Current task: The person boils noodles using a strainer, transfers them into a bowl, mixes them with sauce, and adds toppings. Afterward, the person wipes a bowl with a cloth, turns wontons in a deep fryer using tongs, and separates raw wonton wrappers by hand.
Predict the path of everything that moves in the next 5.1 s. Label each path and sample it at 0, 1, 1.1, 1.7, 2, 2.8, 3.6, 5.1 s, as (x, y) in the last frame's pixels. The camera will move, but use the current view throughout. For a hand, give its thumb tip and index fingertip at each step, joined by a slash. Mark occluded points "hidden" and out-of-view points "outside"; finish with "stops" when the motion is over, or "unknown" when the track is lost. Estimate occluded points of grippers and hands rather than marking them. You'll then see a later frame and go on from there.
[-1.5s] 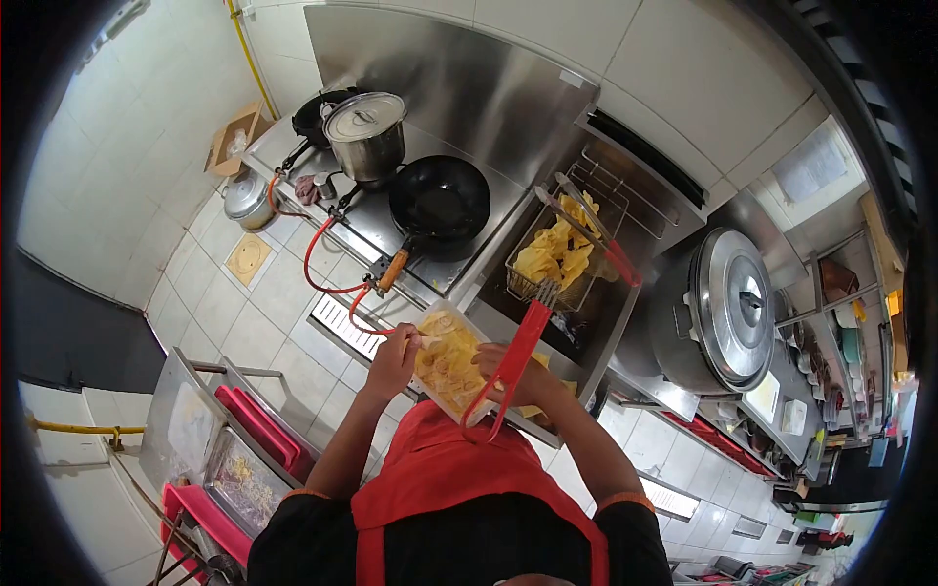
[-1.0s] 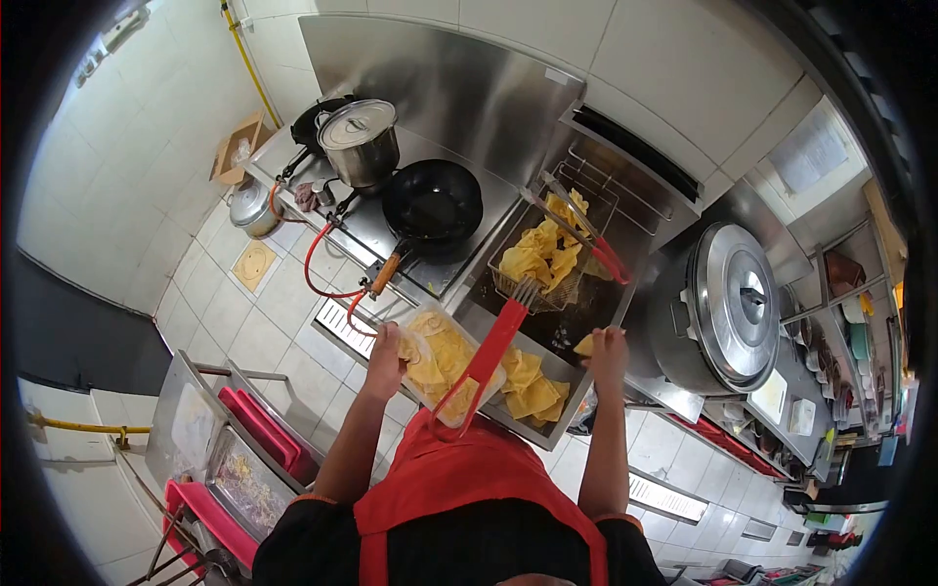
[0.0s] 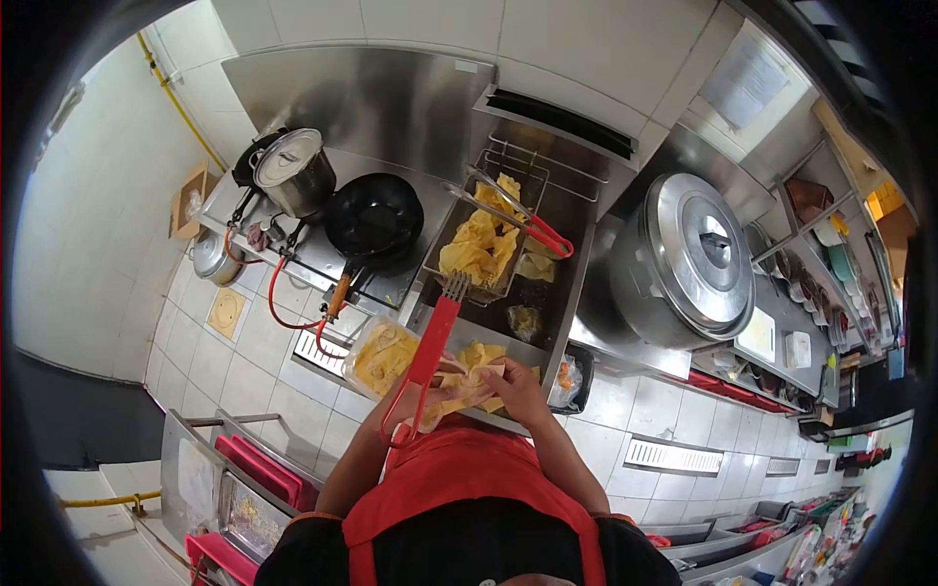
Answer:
yellow wonton wrapper: (475, 384) (533, 324) stops
left hand: (458, 390)/(455, 363) (432, 396)/(438, 386) (433, 393)/(438, 385) (471, 389)/(477, 387) (472, 407)/(472, 405) (484, 411)/(481, 406) (503, 401)/(502, 399) (324, 397)/(328, 401)
right hand: (484, 374)/(482, 373) (529, 357)/(526, 348) (525, 351)/(525, 341) (490, 392)/(489, 389) (484, 400)/(489, 393) (498, 418)/(505, 410) (512, 399)/(506, 397) (540, 242)/(551, 227)

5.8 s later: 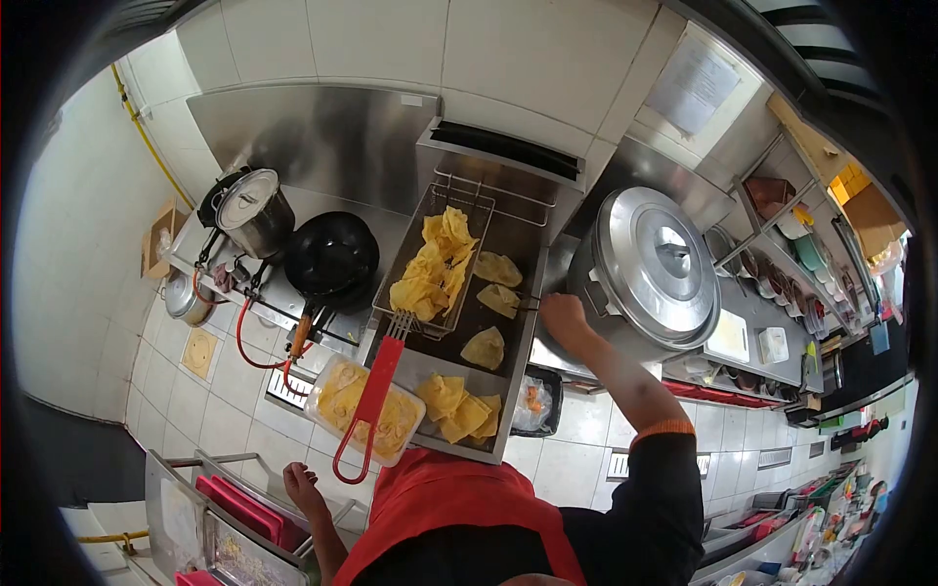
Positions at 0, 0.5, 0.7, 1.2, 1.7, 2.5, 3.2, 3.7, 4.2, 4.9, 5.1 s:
red-handled metal tongs: (529, 303) (519, 294) (516, 302) (519, 305) (499, 301) (504, 312) (504, 304) (517, 313) (497, 316) (484, 284) (483, 281)
yellow wonton wrapper: (498, 300) (498, 293) (489, 295) (479, 307) (475, 303) (473, 314) (476, 313) (486, 310) (494, 319) (508, 324) (508, 324)
left hand: (294, 465)/(302, 467) (302, 484)/(311, 484) (301, 479)/(311, 480) (305, 475)/(313, 476) (305, 477)/(313, 478) (307, 477)/(316, 477) (307, 477)/(316, 477) (308, 476)/(317, 476) (306, 474)/(315, 476) (306, 486)/(311, 484) (309, 490)/(317, 490)
right hand: (548, 313)/(548, 312) (542, 304)/(542, 305) (541, 304)/(542, 305) (543, 308)/(545, 304) (520, 310)/(523, 307) (527, 314)/(533, 310) (530, 305)/(534, 303) (545, 309)/(546, 303) (524, 324)/(525, 319) (502, 299)/(503, 290) (500, 298)/(500, 294)

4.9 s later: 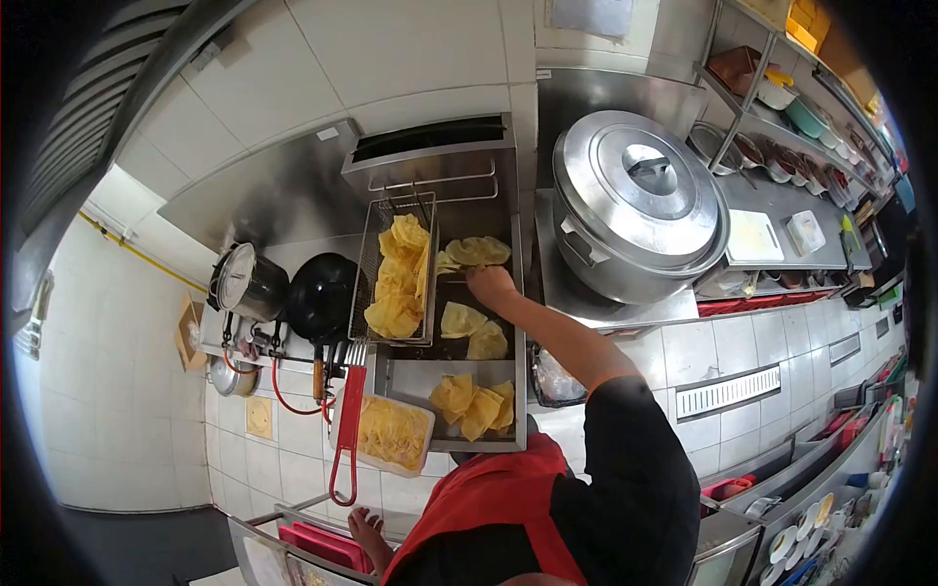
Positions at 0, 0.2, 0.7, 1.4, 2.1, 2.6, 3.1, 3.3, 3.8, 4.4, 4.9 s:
red-handled metal tongs: (463, 274) (463, 271) (485, 320) (481, 300) (478, 314) (477, 307) (493, 321) (497, 349) (496, 264) (488, 295) (488, 307)
yellow wonton wrapper: (462, 319) (462, 319) (462, 319) (462, 307) (458, 315) (462, 302) stops
yellow wonton wrapper: (488, 341) (488, 341) (488, 341) (488, 341) (488, 341) (488, 341) (488, 341) (484, 344) (449, 343) stops
yellow wonton wrapper: (479, 251) (479, 251) (479, 251) (479, 251) (479, 251) (479, 251) (479, 251) (479, 251) (476, 254) (478, 285) (475, 294)
yellow wonton wrapper: (446, 262) (449, 263) (438, 336) (336, 395) stops
left hand: (352, 511)/(358, 509) (356, 514)/(363, 512) (358, 507)/(365, 504) (362, 509)/(371, 507) (363, 505)/(373, 504) (368, 509)/(377, 507) (368, 515)/(377, 512) (368, 510)/(377, 507) (364, 509)/(373, 507) (370, 513)/(378, 510) (365, 505)/(374, 503)
right hand: (478, 285)/(478, 275) (478, 284)/(478, 279) (507, 329)/(511, 327) (496, 311)/(501, 309) (496, 319)/(502, 312) (498, 311)/(502, 305) (515, 321)/(518, 317) (513, 345)/(519, 340) (509, 274)/(512, 274) (508, 301)/(510, 300) (506, 314)/(511, 314)

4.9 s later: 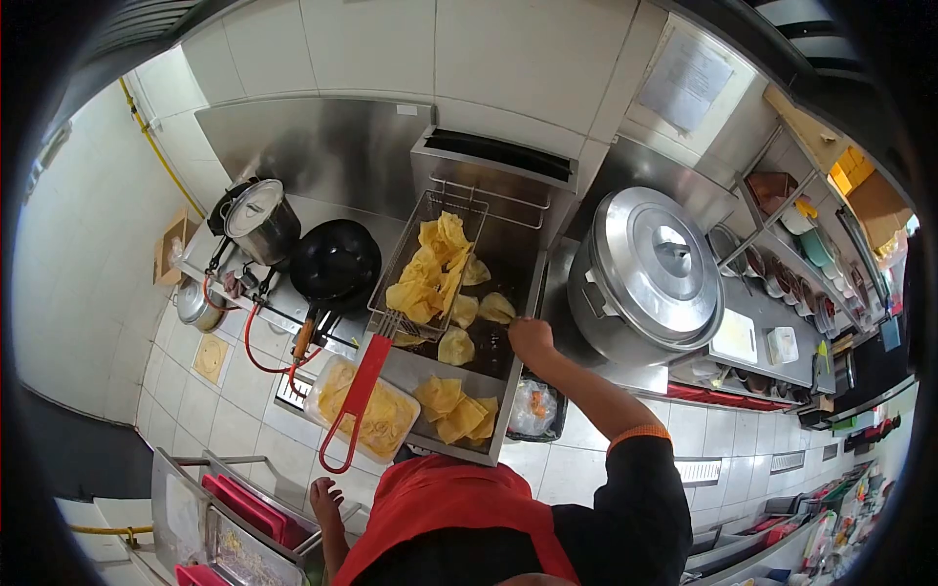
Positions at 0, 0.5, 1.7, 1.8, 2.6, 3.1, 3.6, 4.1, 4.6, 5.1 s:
red-handled metal tongs: (504, 324) (501, 295) (505, 313) (508, 326) (478, 326) (484, 333) (513, 370) (502, 370) (503, 370) (524, 376)
yellow wonton wrapper: (497, 308) (483, 350) stops
left hand: (318, 480)/(328, 480) (320, 485)/(330, 484) (326, 372)/(369, 376) (348, 368)/(377, 371) (341, 371)/(358, 366) (323, 402)/(339, 389) (356, 420)/(350, 404) (344, 416)/(333, 398) (303, 401)/(312, 392) (389, 420)/(400, 414)
right hand: (520, 335)/(522, 336) (516, 303)/(523, 304) (520, 337)/(530, 334) (523, 351)/(533, 346) (491, 358)/(495, 351) (505, 356)/(505, 346) (538, 401)/(543, 388) (535, 407)/(537, 393) (535, 412)/(535, 395) (551, 421)/(557, 411)

